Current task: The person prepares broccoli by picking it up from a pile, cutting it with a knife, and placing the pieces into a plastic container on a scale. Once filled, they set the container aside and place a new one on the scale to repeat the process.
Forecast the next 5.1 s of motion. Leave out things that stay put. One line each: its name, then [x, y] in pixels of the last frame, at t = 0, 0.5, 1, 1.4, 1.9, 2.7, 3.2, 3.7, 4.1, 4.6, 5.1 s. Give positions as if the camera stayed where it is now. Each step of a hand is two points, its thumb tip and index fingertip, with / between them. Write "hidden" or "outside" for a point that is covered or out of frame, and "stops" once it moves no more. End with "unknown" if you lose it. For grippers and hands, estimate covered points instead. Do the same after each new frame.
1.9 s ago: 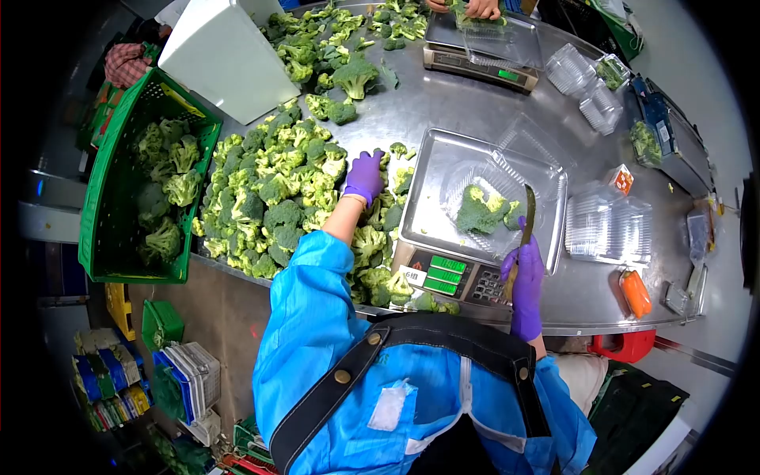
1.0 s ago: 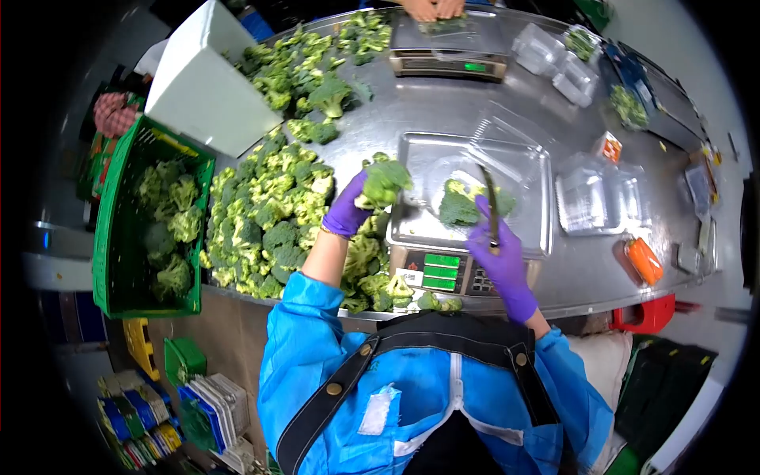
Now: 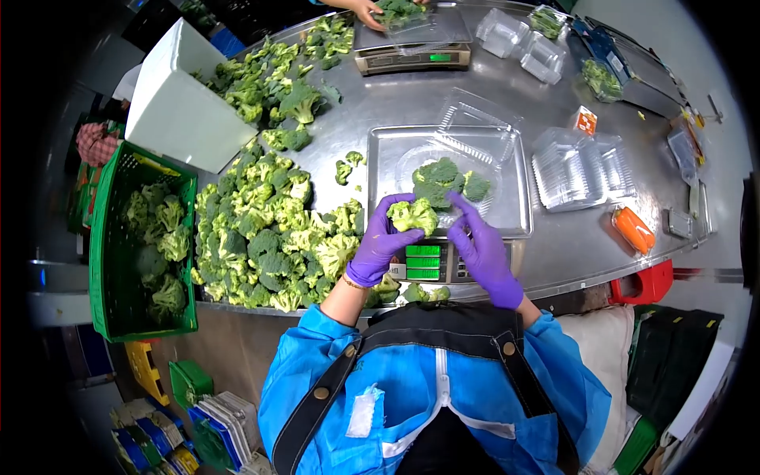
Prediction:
knife with wooden handle: [457, 226] [414, 252] [413, 265] [409, 280] [410, 272] [536, 238] [486, 234] [477, 232] [466, 229] [458, 231] [433, 236]
pale green broccoli floret: [413, 216] [406, 228] [406, 240] [410, 251] [407, 250] [503, 248] [446, 244] [377, 273] [167, 221] hidden hidden
large broccoli floret: hidden hidden hidden hidden hidden hidden hidden [225, 252] [225, 252] [225, 252] [259, 232]
left hand: [425, 235]/[413, 197] [397, 251]/[401, 208] [394, 264]/[408, 223] [391, 272]/[406, 235] [390, 278]/[407, 232] [446, 217]/[455, 181] [445, 260]/[451, 224] [360, 292]/[362, 263] [177, 291]/[173, 279] [224, 249]/[207, 243] [248, 248]/[250, 213]
right hand: [455, 223]/[458, 194] [422, 266]/[425, 217] [417, 273]/[430, 217] [411, 279]/[426, 221] [416, 277]/[434, 216] [505, 259]/[499, 226] [455, 256]/[457, 226] [452, 238]/[449, 223] [441, 240]/[436, 228] [438, 242]/[433, 231] [413, 252]/[408, 240]

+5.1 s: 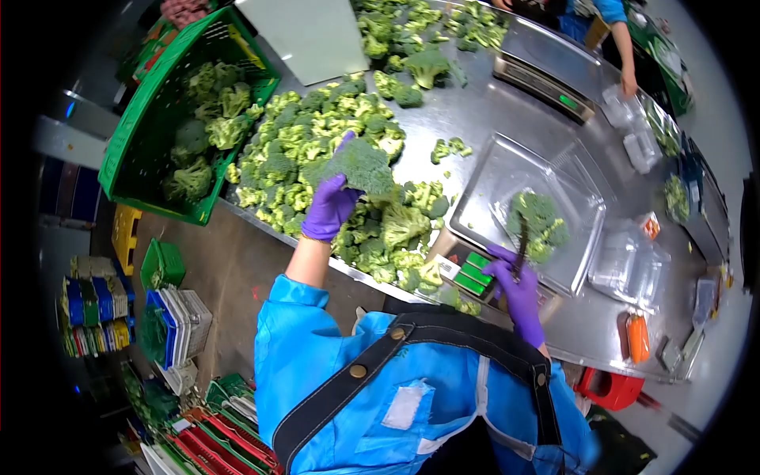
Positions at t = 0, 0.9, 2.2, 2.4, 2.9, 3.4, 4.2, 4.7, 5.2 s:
knife with wooden handle: [519, 261] [548, 252] [457, 283] [459, 280] [439, 276] [467, 283] [482, 283] [475, 290] [558, 226]
large broccoli floret: [359, 167] [466, 226] [450, 254] [444, 253] [444, 273] [443, 272] [427, 277] [425, 273] [506, 266]
cut broccoli wedge: hidden hidden hidden hidden hidden hidden [463, 260] [457, 253] [528, 239]
left hand: [341, 177]/[352, 143] [444, 218]/[464, 208] [436, 280]/[453, 238] [435, 279]/[441, 232] [432, 296]/[446, 264] [432, 292]/[448, 262] [416, 283]/[445, 264] [424, 290]/[441, 266] [505, 289]/[526, 259]
right hand: [497, 265]/[493, 252] [518, 259]/[551, 224] [463, 297]/[471, 288] [463, 294]/[474, 289] [454, 295]/[463, 293] [454, 300]/[465, 262] [472, 286]/[482, 252] [473, 294]/[489, 251] [548, 245]/[568, 224]

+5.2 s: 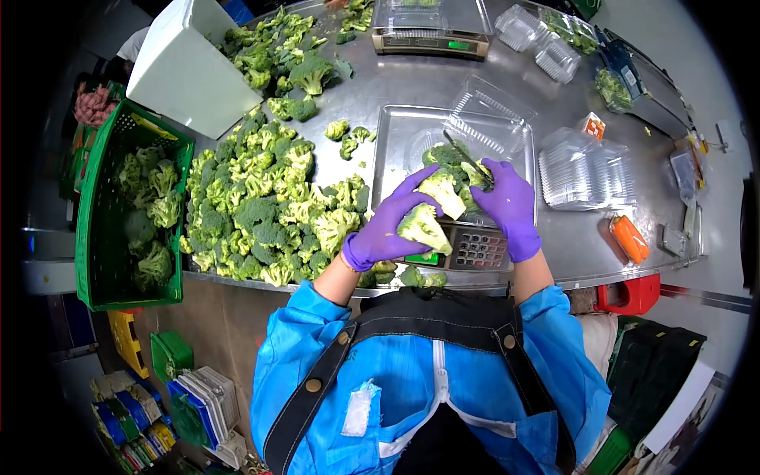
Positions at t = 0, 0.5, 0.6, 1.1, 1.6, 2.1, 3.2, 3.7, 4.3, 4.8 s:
knife with wooden handle: [477, 166] [559, 188] [559, 192] [544, 189] [523, 179] [513, 173] [412, 251] [420, 248] [520, 171] [484, 155]
large broccoli floret: [424, 229] [407, 206] [375, 205] [371, 213] [382, 216] [385, 220] [391, 229] [395, 231] [419, 167] [431, 149]
small broccoli sliver: [477, 175] [532, 180] [532, 183] [515, 182] [494, 172] [484, 169] [457, 158] stops
cut broccoli wedge: [443, 192] [481, 176] [481, 176] [481, 176] [481, 176] [481, 176] [481, 176] [481, 176] hidden hidden
long-stemmed broccoli piece: hidden hidden hidden hidden hidden hidden hidden hidden [497, 169] [477, 151]
left hand: [432, 252]/[441, 213] [412, 225]/[419, 183] [372, 221]/[382, 183] [354, 219]/[372, 198] [363, 220]/[389, 204] [365, 226]/[389, 209] [393, 256]/[393, 220] [394, 258]/[399, 229] [405, 173]/[424, 134] [431, 161]/[432, 132]
right hand: [475, 189]/[488, 160] [527, 194]/[539, 179] [526, 197]/[536, 183] [513, 196]/[523, 178] [492, 188]/[503, 168] [481, 185]/[495, 160] [424, 257]/[418, 240] [422, 257]/[423, 245] [496, 179]/[503, 153] [483, 166]/[484, 143]

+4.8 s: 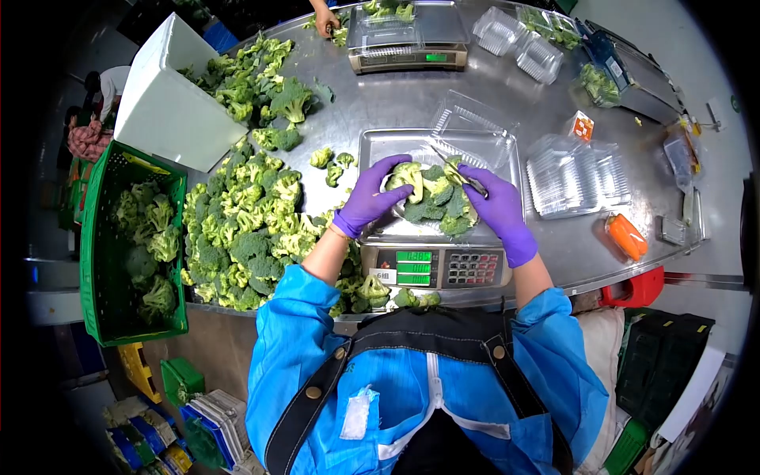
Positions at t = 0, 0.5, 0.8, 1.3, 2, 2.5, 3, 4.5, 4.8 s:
knife with wooden handle: [464, 177] [451, 174] [425, 195] [426, 196] [427, 196] [492, 214] [445, 248] [383, 273] [384, 298]
large broccoli floret: [406, 180] [401, 188] [394, 200] [399, 201] stops
branching broccoli floret: hidden hidden hidden hidden hidden [266, 219] [253, 229] [353, 263] [375, 289]
left hand: [410, 189]/[409, 159] [394, 198]/[390, 178] [385, 206]/[381, 191] [403, 209]/[391, 188] [407, 196]/[391, 188] [284, 220]/[273, 208] [241, 249]/[241, 214] [350, 282]/[355, 244] [386, 307]/[389, 272]
right hand: [464, 188]/[464, 164] [446, 191]/[452, 160] [432, 220]/[434, 171] [449, 215]/[447, 176] [419, 217]/[439, 173] [463, 229]/[470, 193] [425, 259]/[421, 239] [381, 278]/[373, 250] [391, 306]/[368, 274]

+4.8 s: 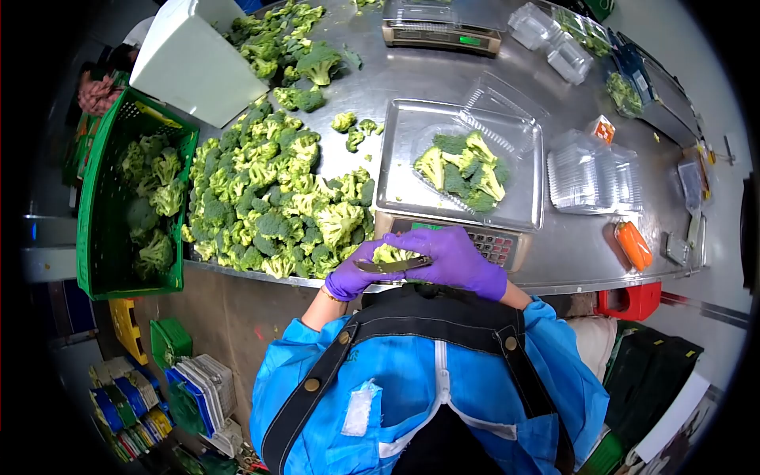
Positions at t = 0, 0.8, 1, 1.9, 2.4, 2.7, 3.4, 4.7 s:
knife with wooden handle: [401, 265] [487, 242] [556, 207] [566, 199] [566, 198] [560, 203] [552, 204] [551, 207]
branching broccoli floret: [392, 255] [433, 235] [411, 218] [454, 163] stops
light green broccoli half: hidden [465, 241] [507, 214] [509, 175] stops
small round broccoli floret: [343, 121] [343, 121] [343, 121] [343, 121] [343, 121] [343, 121] [343, 122] [485, 150]
left hand: [400, 276]/[407, 240] [433, 262]/[459, 224] [410, 242]/[448, 200] [414, 186]/[403, 142] [376, 186]/[370, 163] [317, 191]/[306, 175] [331, 121]/[334, 109] [474, 157]/[485, 136]
right hand: [406, 275]/[388, 238] [453, 253]/[449, 220] [503, 222]/[512, 181] [544, 190]/[549, 173] [543, 190]/[545, 178] [536, 193]/[532, 184] [529, 195]/[526, 183] [530, 198]/[524, 186]

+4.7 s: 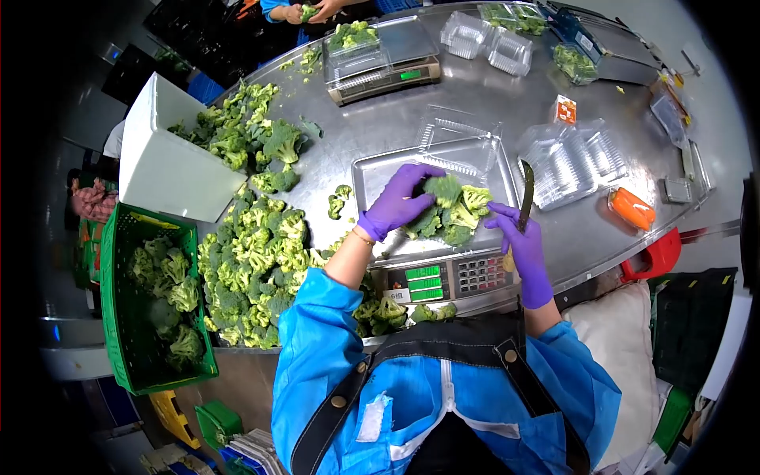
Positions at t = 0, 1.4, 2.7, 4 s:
knife with wooden handle: [522, 217] [519, 195] [507, 221] [495, 249]
left hand: [433, 198]/[439, 174] [415, 220]/[401, 185] [428, 235]/[410, 173] [443, 248]/[450, 213]
right hand: [499, 217]/[492, 207] [505, 186]/[491, 177] [486, 226]/[493, 200] [483, 249]/[475, 243]

